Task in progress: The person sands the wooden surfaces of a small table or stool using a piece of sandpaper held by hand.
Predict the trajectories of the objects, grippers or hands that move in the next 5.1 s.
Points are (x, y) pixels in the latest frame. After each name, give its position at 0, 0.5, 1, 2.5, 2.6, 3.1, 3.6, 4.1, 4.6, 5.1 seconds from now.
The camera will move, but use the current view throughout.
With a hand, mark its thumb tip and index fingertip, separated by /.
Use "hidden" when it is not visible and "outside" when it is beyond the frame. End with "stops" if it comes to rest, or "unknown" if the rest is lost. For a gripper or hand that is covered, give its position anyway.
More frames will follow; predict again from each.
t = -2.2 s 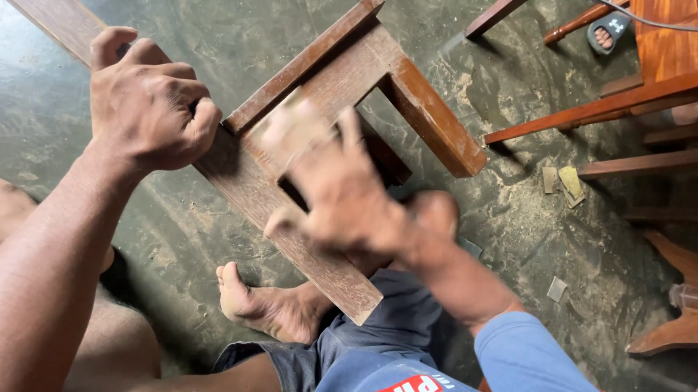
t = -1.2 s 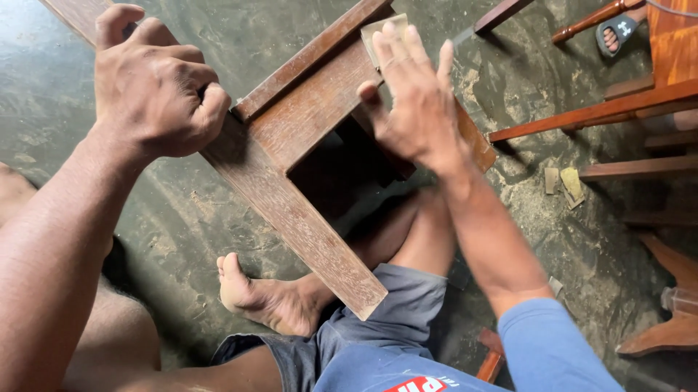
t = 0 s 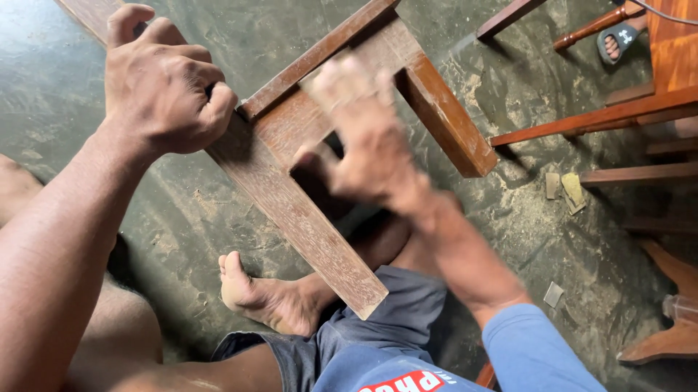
folded piece of sandpaper: (333, 83) (313, 95) (314, 95) (362, 59) (319, 100) (351, 69) (351, 63) (336, 74) (359, 57) (326, 89)
left hand: (220, 79)/(206, 98) (223, 79)/(207, 97) (222, 75)/(208, 95) (223, 71)/(196, 86) stops
right hand: (300, 159)/(311, 77) (287, 171)/(288, 98) (292, 172)/(293, 99) (329, 121)/(342, 60) (284, 173)/(294, 96) (316, 128)/(329, 64) (319, 121)/(330, 66) (315, 120)/(319, 72) (325, 114)/(337, 50) (306, 149)/(306, 84)

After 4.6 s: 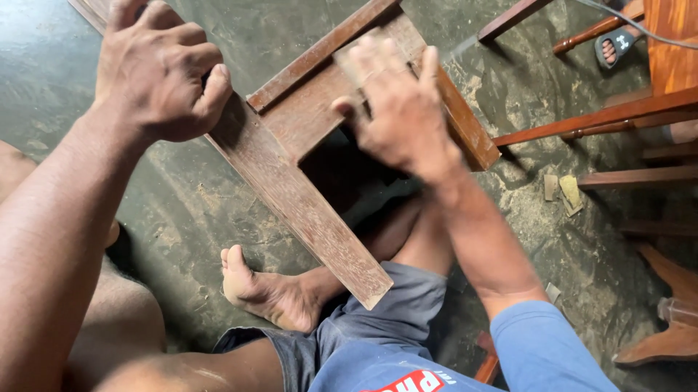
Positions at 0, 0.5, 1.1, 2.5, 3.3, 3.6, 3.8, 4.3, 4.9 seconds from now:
folded piece of sandpaper: (362, 58) (329, 87) (339, 77) (351, 66) (352, 83) (353, 81) (369, 75) (376, 61) (343, 78)
right hand: (329, 112)/(341, 51) (309, 145)/(310, 83) (323, 132)/(317, 76) (334, 118)/(329, 62) (349, 106)/(367, 59) (345, 123)/(347, 74) (385, 104)/(371, 79) (398, 97)/(366, 61) (371, 118)/(332, 70)

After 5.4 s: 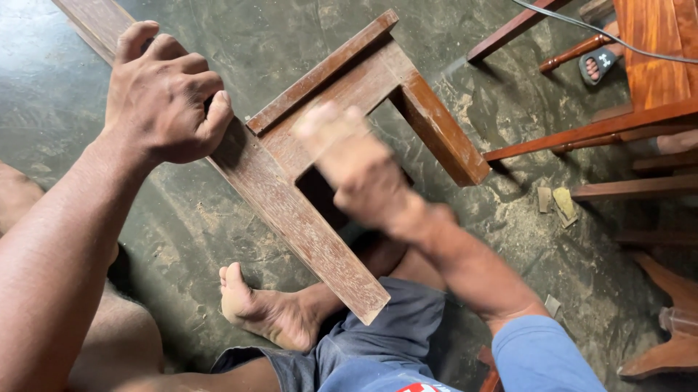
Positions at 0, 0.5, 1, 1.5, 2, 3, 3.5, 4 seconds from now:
folded piece of sandpaper: (316, 128) (490, 63) (375, 101) (446, 81) (424, 109) (361, 108) (358, 105) (365, 108)
right hand: (342, 146)/(315, 110) (497, 78)/(489, 65) (394, 102)/(383, 108) (409, 116)/(408, 112) (393, 131)/(391, 130) (365, 132)/(381, 108) (376, 122)/(386, 130) (375, 119)/(378, 131)

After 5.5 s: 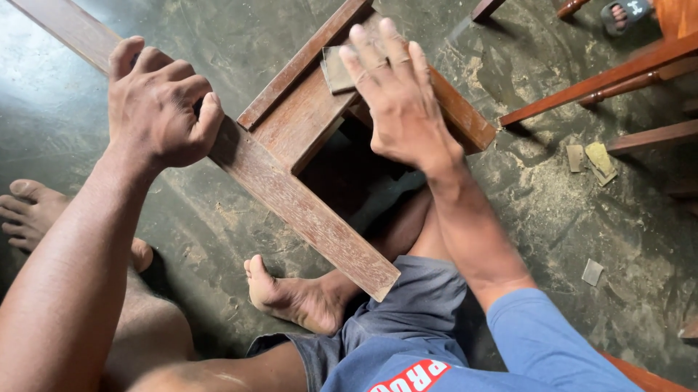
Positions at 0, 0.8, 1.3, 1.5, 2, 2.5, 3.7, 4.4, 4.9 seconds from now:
small wooden chair: (296, 142) (292, 145) (293, 142) (294, 145) (293, 145) (291, 147) (283, 152) (287, 137) (277, 149)
folded piece of sandpaper: (345, 68) (285, 140) (297, 115) (356, 53) (378, 27) (336, 68) (410, 75) (388, 65) (408, 89)
left hand: (212, 93)/(196, 110) (207, 97)/(191, 114) (209, 97)/(192, 112) (209, 99)/(193, 114) (206, 97)/(190, 113) (206, 100)/(190, 113) (197, 96)/(197, 109) (308, 144)/(259, 60) (304, 147)/(248, 75)
right hand: (376, 107)/(351, 50) (329, 171)/(282, 129) (308, 159)/(279, 127) (349, 93)/(333, 56) (357, 60)/(358, 25) (319, 111)/(309, 77) (409, 113)/(407, 61) (366, 129)/(375, 61) (384, 161)/(394, 85)

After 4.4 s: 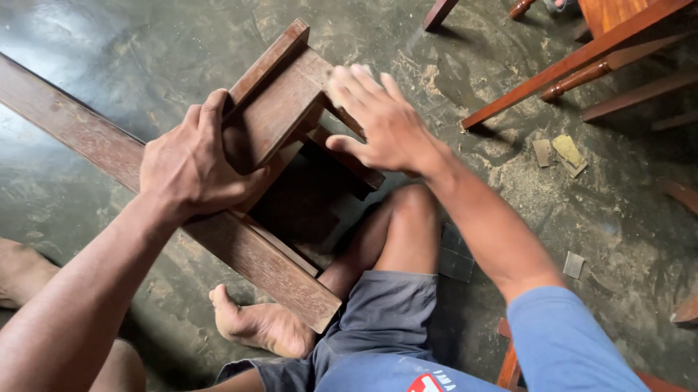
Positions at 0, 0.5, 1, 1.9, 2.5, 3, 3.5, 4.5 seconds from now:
small wooden chair: (256, 163) (248, 176) (247, 185) (236, 195) (238, 194) (232, 195) (236, 196) (238, 205)
folded piece of sandpaper: (347, 85) (369, 106) (415, 158) (336, 96) (335, 91) (383, 150) (427, 179) (335, 94)
left hand: (277, 169)/(221, 94) (273, 172)/(213, 108) (267, 189)/(214, 111) (261, 192)/(205, 119) (262, 193)/(207, 120) (258, 194)/(203, 129) (266, 194)/(213, 122) (262, 205)/(210, 126)
right hand: (332, 148)/(336, 82) (353, 177)/(355, 103) (393, 229)/(396, 152) (326, 177)/(323, 97) (319, 178)/(318, 97) (361, 226)/(364, 150) (405, 256)/(410, 174) (317, 179)/(324, 93)

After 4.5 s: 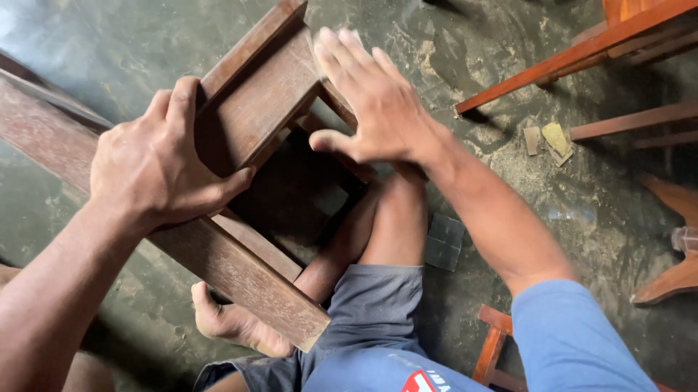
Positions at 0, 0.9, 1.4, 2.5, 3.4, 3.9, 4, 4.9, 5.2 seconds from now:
folded piece of sandpaper: (337, 52) (433, 156) (360, 85) (362, 89) (329, 62) (381, 123) (340, 71) (308, 42) (419, 162)
left hand: (254, 174)/(192, 82) (252, 175)/(193, 88) (248, 170)/(187, 84) (247, 173)/(185, 87) (247, 173)/(182, 88) (244, 178)/(181, 89) (244, 175)/(180, 88) stops
right hand: (315, 148)/(323, 50) (393, 235)/(417, 146) (327, 176)/(344, 79) (335, 177)/(343, 88) (303, 161)/(312, 65) (348, 211)/(362, 119) (312, 172)/(322, 75) (279, 140)/(290, 39) (386, 239)/(400, 163)

